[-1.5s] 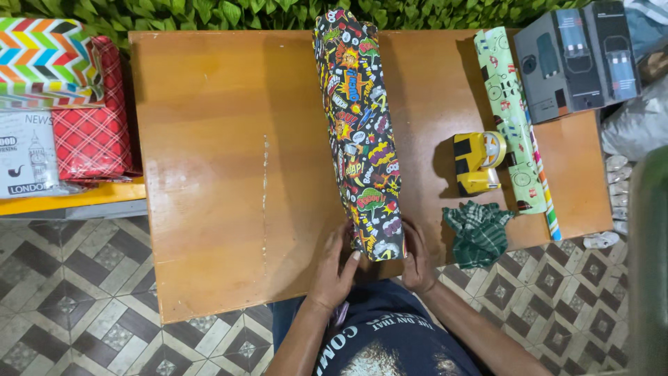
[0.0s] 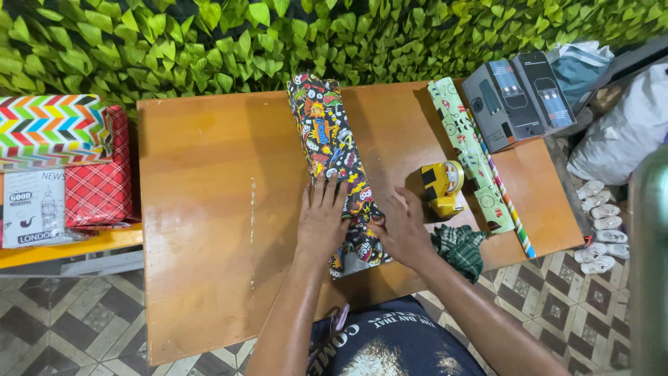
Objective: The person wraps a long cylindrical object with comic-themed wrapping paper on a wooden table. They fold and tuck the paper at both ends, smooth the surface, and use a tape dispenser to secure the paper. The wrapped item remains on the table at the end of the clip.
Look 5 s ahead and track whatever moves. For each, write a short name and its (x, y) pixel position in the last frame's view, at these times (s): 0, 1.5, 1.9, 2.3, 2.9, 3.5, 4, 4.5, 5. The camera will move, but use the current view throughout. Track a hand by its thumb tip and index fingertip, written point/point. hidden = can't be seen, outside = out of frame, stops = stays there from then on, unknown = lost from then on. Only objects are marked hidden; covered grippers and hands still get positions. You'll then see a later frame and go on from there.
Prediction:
left hand: (352, 222)/(343, 181) (336, 224)/(341, 179) (340, 224)/(332, 179) (340, 234)/(318, 225) (333, 241)/(321, 238) (343, 260)/(344, 235) (337, 268)/(335, 243) (349, 251)/(342, 245) (348, 249)/(343, 245)
right hand: (375, 228)/(389, 199) (376, 234)/(375, 229) (369, 242)/(380, 231) (369, 245)/(389, 229) (353, 262)/(350, 239) (372, 254)/(367, 233) (366, 249)/(367, 238) (396, 243)/(403, 238) (365, 268)/(362, 256)

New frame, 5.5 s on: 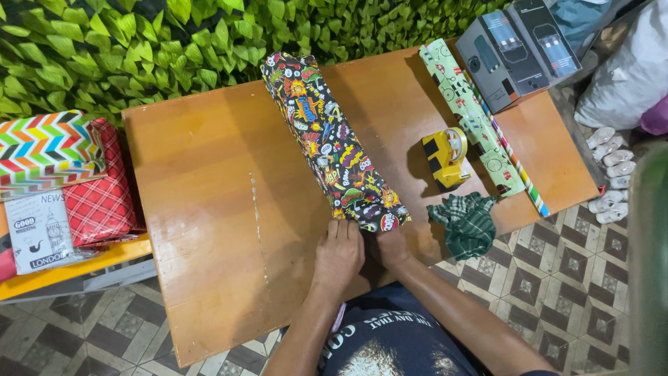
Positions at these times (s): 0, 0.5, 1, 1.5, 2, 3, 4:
left hand: (357, 233)/(352, 233) (359, 231)/(352, 229) (364, 227)/(358, 228) (366, 227)/(360, 224) (368, 229)/(363, 227) (368, 232)/(362, 231) (358, 185)/(345, 152)
right hand: (369, 234)/(367, 222) (376, 231)/(369, 231) (383, 201)/(380, 198) (387, 203)/(382, 201) (381, 190)/(378, 183) (374, 249)/(372, 234) (369, 235)/(371, 224)

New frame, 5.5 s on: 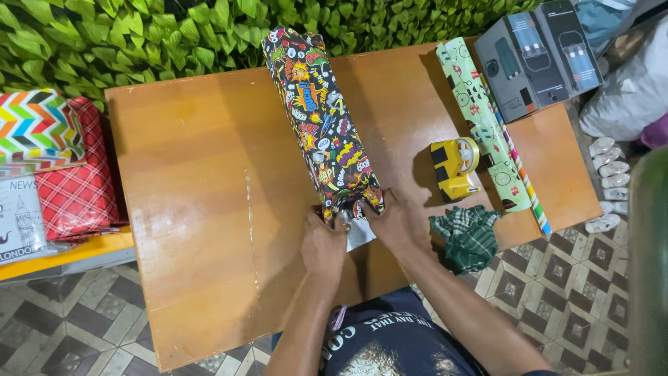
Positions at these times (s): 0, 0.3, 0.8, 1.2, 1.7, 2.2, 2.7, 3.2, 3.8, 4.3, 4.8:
long package in comic-print wrapping paper: (323, 125) (324, 129) (327, 131) (329, 133) (330, 132) (330, 133) (334, 132) (331, 133) (324, 139) (321, 139) (317, 146)
left hand: (341, 216)/(319, 213) (334, 218)/(317, 212) (332, 223)/(317, 209) (338, 223)/(316, 210) (337, 222)/(317, 208) (335, 223)/(316, 209) (327, 231)/(318, 235) (323, 234)/(316, 237) (329, 222)/(315, 221) (324, 219)/(314, 218) (300, 267)/(321, 238)
right hand: (365, 208)/(382, 205) (356, 210)/(371, 205) (356, 211)/(371, 203) (360, 211)/(370, 202) (357, 217)/(374, 203) (362, 218)/(375, 202) (368, 218)/(378, 218) (370, 219)/(381, 219) (372, 209)/(381, 201) (366, 209)/(367, 208) (389, 249)/(388, 226)

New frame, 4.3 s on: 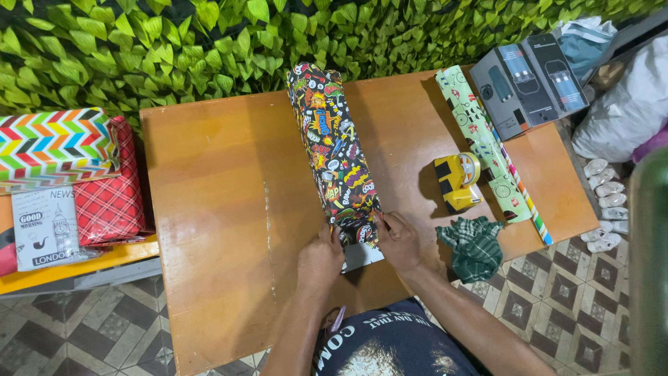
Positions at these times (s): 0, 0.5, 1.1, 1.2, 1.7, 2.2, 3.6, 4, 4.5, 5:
left hand: (336, 230)/(326, 230) (314, 276)/(335, 246) (343, 252)/(349, 236) (345, 248)/(352, 232) (350, 226)/(334, 188) (351, 228)/(339, 188) (352, 207)/(355, 172) (352, 207)/(355, 173) (363, 225)/(355, 176) (355, 210)/(359, 173)
right hand: (376, 220)/(377, 219) (399, 259)/(397, 235) (383, 247)/(386, 235) (385, 247)/(389, 237) (385, 247)/(388, 239) (369, 247)/(370, 230) (352, 247)/(355, 241) (355, 251)/(354, 250) (373, 227)/(369, 217) (376, 222)/(387, 207)

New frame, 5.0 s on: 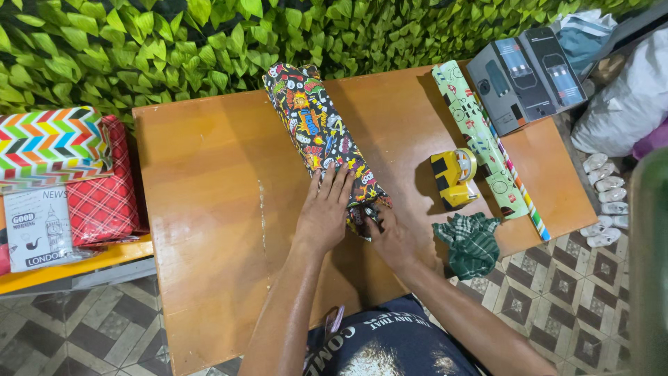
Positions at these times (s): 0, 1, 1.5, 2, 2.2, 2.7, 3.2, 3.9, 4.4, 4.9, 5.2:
long package in comic-print wrapping paper: (324, 147) (313, 142) (313, 145) (314, 145) (311, 151) (329, 182) (361, 196) (369, 225) stops
left hand: (346, 209)/(350, 171) (350, 211)/(350, 171) (350, 205)/(348, 170) (349, 210)/(346, 169) (349, 213)/(342, 171) (359, 235)/(314, 203) (374, 224)/(380, 192) (372, 157)/(367, 135) (390, 156)/(384, 147) (389, 149)/(384, 139) (385, 144)/(382, 133)
right hand: (369, 220)/(380, 206) (368, 233)/(361, 218) (385, 219)/(390, 214) (379, 215)/(402, 191) (392, 201)/(400, 179) (379, 218)/(385, 178) (410, 213)/(406, 178) (395, 162)/(395, 148) (392, 159)/(395, 147) (419, 143)/(415, 130) (414, 123)/(411, 131)

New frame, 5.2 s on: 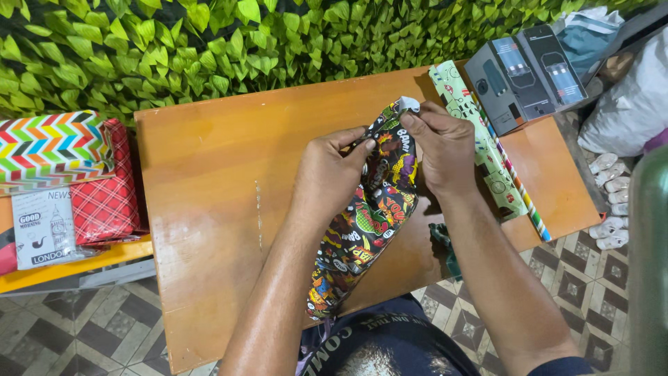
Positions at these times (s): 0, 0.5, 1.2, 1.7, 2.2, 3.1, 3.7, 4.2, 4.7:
long package in comic-print wrapping paper: (362, 217) (360, 220) (360, 235) (367, 238) (362, 247) (365, 243) (359, 239) (359, 196) (347, 206)
left hand: (372, 140)/(369, 130) (366, 141)/(370, 129) (352, 169)/(371, 164) (350, 200)/(362, 162) (346, 201)/(369, 187) (373, 204)/(369, 202) (377, 185)/(367, 171) (385, 234)/(374, 188) (373, 247)/(364, 204)
right hand: (401, 119)/(399, 128) (396, 157)/(387, 141) (419, 201)/(401, 189) (407, 199)/(402, 195) (382, 266)/(392, 227) (425, 228)/(418, 222) (413, 198)/(397, 191) (433, 221)/(430, 197) (412, 235)/(402, 214)

